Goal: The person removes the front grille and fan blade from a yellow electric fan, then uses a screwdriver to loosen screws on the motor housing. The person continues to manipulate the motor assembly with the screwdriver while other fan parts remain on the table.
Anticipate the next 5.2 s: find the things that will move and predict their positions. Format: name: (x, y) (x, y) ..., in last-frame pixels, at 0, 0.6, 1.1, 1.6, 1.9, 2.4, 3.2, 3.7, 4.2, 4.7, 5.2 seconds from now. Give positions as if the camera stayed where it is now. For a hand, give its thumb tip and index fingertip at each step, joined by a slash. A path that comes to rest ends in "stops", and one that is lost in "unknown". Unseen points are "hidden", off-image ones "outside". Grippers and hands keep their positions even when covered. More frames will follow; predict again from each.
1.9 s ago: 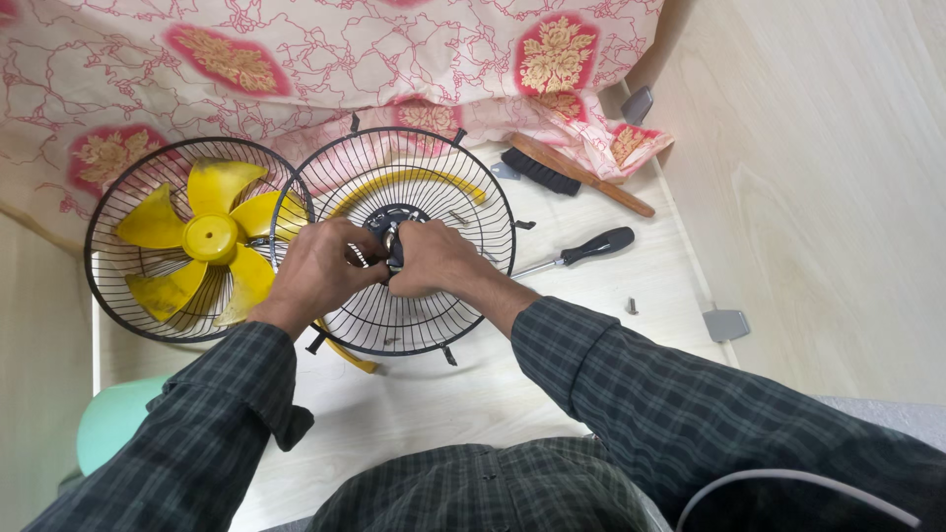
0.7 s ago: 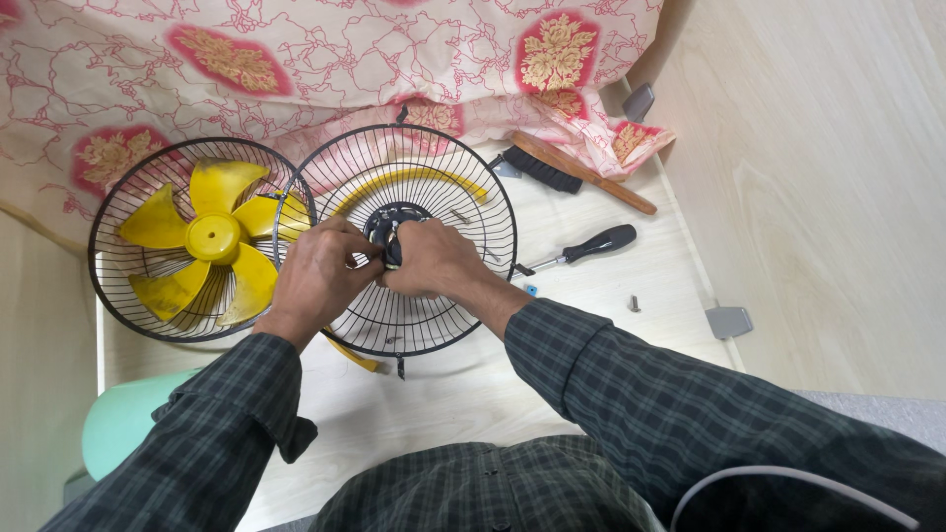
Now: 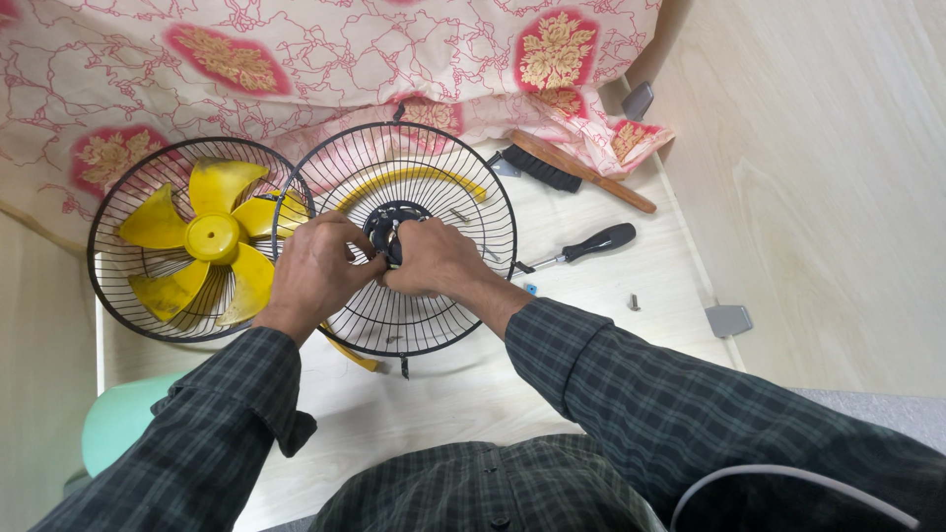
black-handled screwdriver: (395, 248) (392, 249) (408, 242) (448, 217) (472, 206) (504, 193) (487, 211) (481, 215) (475, 219) stops
right hand: (379, 288)/(408, 267) (384, 287)/(409, 264) (404, 271)/(421, 260) (438, 254)/(460, 231) (458, 237)/(481, 221) (506, 227)/(517, 181) (490, 240)/(507, 177) (494, 248)/(503, 177) (487, 251)/(496, 187) stops

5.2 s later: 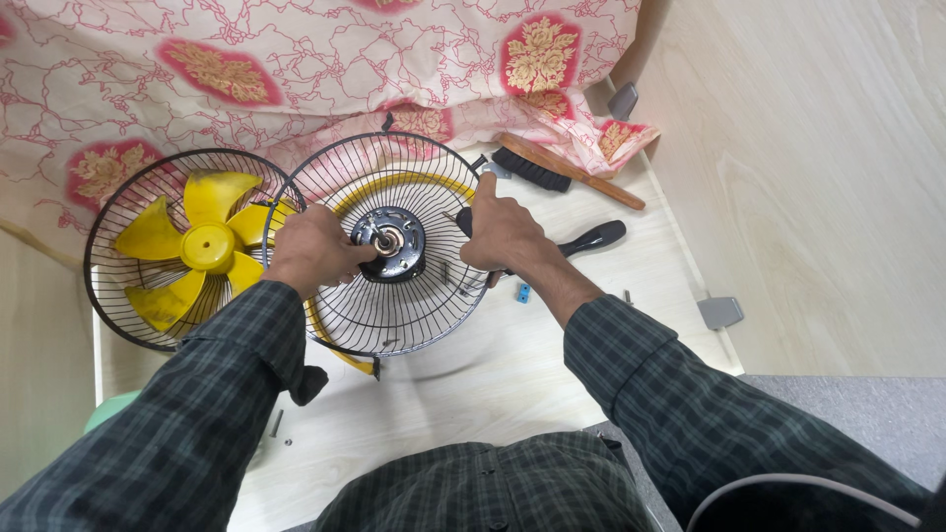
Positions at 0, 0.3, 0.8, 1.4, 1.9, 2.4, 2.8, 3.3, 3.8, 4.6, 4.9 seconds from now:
black wire fan grille with clips: (384, 244) (383, 244) (385, 246) (392, 243) (389, 243) (389, 243) (391, 243) (391, 244) (392, 246) (392, 244) (380, 214)
black-handled screwdriver: (466, 223) (464, 224) (466, 226) (487, 194) (441, 228) (447, 236) (570, 237) (523, 239) (522, 238) (536, 278) (531, 259)
left hand: (373, 254)/(349, 265) (375, 255)/(347, 260) (387, 252)/(343, 235) (373, 246)/(355, 234) (411, 245)/(410, 255) (427, 251)/(419, 262) (415, 266)/(410, 263) (384, 269)/(367, 234) (369, 263)/(358, 226) (282, 224)/(285, 238) (189, 196)/(250, 210)
right hand: (481, 253)/(489, 192) (480, 254)/(490, 194) (481, 256)/(491, 198) (471, 237)/(503, 176) (431, 264)/(435, 250) (435, 272)/(436, 262) (507, 208)/(516, 207) (512, 255)/(517, 251) (510, 253)/(517, 243) (483, 241)/(486, 227) (486, 217)/(482, 201)

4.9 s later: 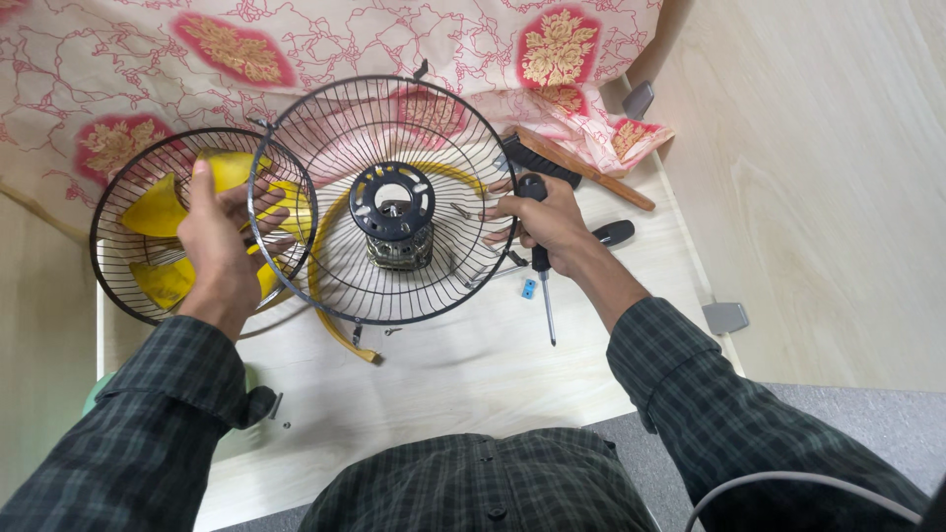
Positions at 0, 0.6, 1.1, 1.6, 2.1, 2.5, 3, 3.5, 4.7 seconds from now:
black wire fan grille with clips: (390, 201) (353, 171) (366, 223) (362, 221) (310, 190) (318, 182) (269, 181) (200, 220) (210, 232)
yellow fan blade: (214, 226) (210, 223) (201, 216) (154, 149) (276, 154) (319, 180) (270, 182) (206, 218) (215, 228)
black-handled screwdriver: (540, 254) (516, 228) (523, 230) (527, 221) (492, 240) (490, 249) (467, 250) (506, 238) (480, 222)
left hand: (198, 172)/(258, 191) (250, 257)/(192, 241) (191, 265)/(165, 225) (130, 187)/(115, 170) (243, 199)/(235, 149) (211, 163)/(179, 150) (167, 199)/(184, 212) (110, 270)/(114, 277) (171, 222)/(57, 205)
right hand: (497, 210)/(494, 193) (466, 166)/(475, 160) (465, 172)/(478, 162) (480, 154)/(483, 161) (434, 176)/(440, 179) (435, 191)/(440, 180) (393, 189)/(399, 185) (456, 152)/(462, 170) (451, 177)/(462, 171)

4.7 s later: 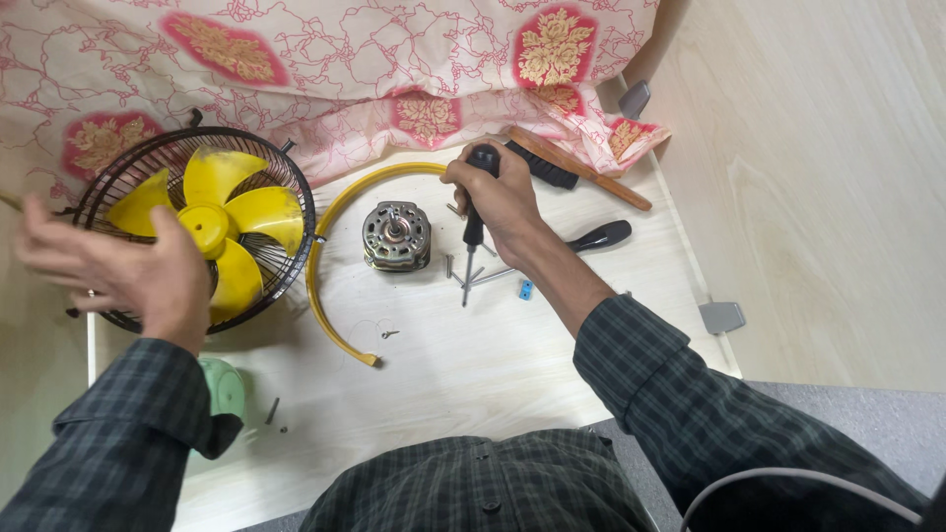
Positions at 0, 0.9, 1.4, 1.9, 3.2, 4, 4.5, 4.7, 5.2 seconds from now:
black-handled screwdriver: (475, 222) (466, 173) (448, 192) (436, 196) (428, 202) (455, 183) (468, 186) (448, 215) (447, 253)
left hand: (159, 222)/(40, 205) (427, 260)/(374, 208) (423, 271)/(394, 200) (425, 267)/(397, 201) (423, 266)/(395, 200) (418, 272)/(406, 198) (397, 292)/(353, 202) (397, 290)/(380, 260) (400, 284)/(397, 275)
right hand: (446, 176)/(457, 171) (459, 168)/(463, 132) (441, 193)/(434, 155) (428, 203)/(420, 167) (395, 212)/(404, 174) (462, 171)/(463, 131) (446, 185)/(454, 163) (436, 228)/(432, 207) (408, 263)/(408, 219)

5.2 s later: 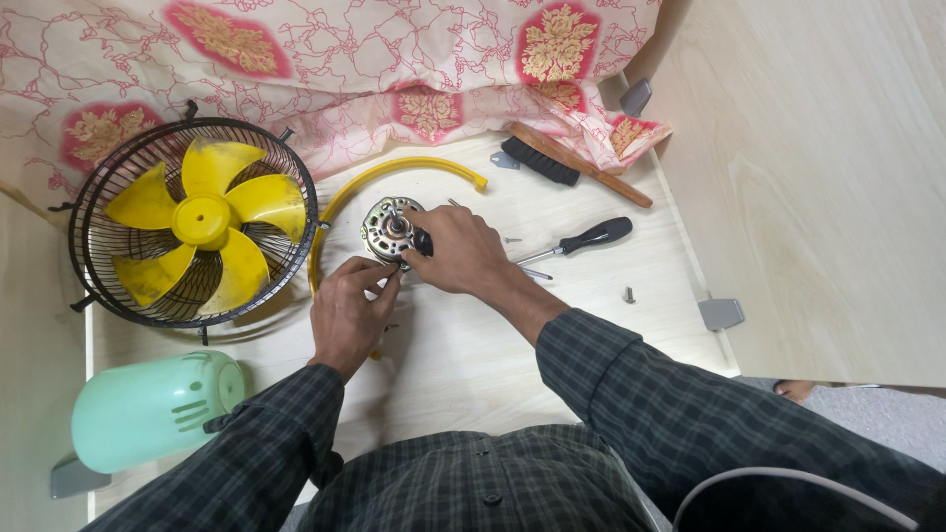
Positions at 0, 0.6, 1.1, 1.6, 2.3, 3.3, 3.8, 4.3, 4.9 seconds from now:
black-handled screwdriver: (443, 248) (424, 229) (473, 244) (475, 247) (483, 205) (423, 190) (397, 206) (394, 215) (450, 191)
left hand: (396, 279)/(393, 270) (377, 271)/(375, 262) (369, 264)/(361, 245) (374, 268)/(369, 245) (374, 275)/(360, 254) (412, 270)/(386, 261) (389, 274)/(389, 273) (389, 282)/(379, 270) (388, 240)/(364, 247)
right hand: (404, 259)/(405, 214) (401, 261)/(411, 208) (386, 262)/(427, 228) (386, 259)/(426, 231) (421, 165)/(425, 161) (390, 165)/(375, 156) (371, 185)/(371, 194) (378, 183)/(388, 193) (421, 133)/(423, 118)

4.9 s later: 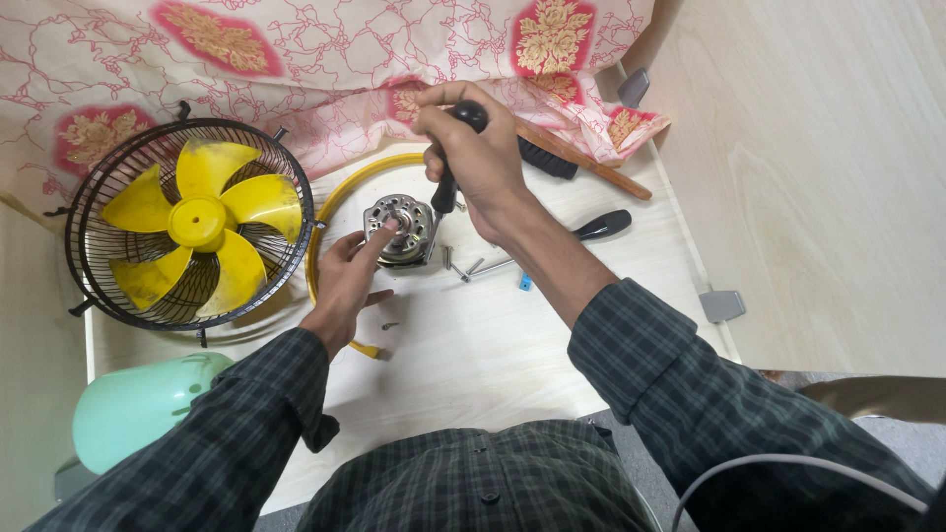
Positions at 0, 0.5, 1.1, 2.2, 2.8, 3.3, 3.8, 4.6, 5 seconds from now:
black-handled screwdriver: (448, 180) (484, 140) (459, 191) (437, 175) (433, 183) stops
metal fan motor: (399, 231) (405, 242) (406, 242) (396, 247) (402, 255) stops
left hand: (387, 232)/(364, 240) (404, 247)/(387, 226) (418, 272)/(390, 244) (431, 275)/(379, 225) (385, 226)/(385, 227) stops
right hand: (418, 122)/(419, 107) (556, 93)/(534, 78) (492, 183)/(485, 188) (410, 226)/(424, 222) (398, 230)/(421, 228) (399, 234)/(418, 228) (398, 235)/(419, 233) (399, 234)/(415, 230) (399, 233)/(415, 227)

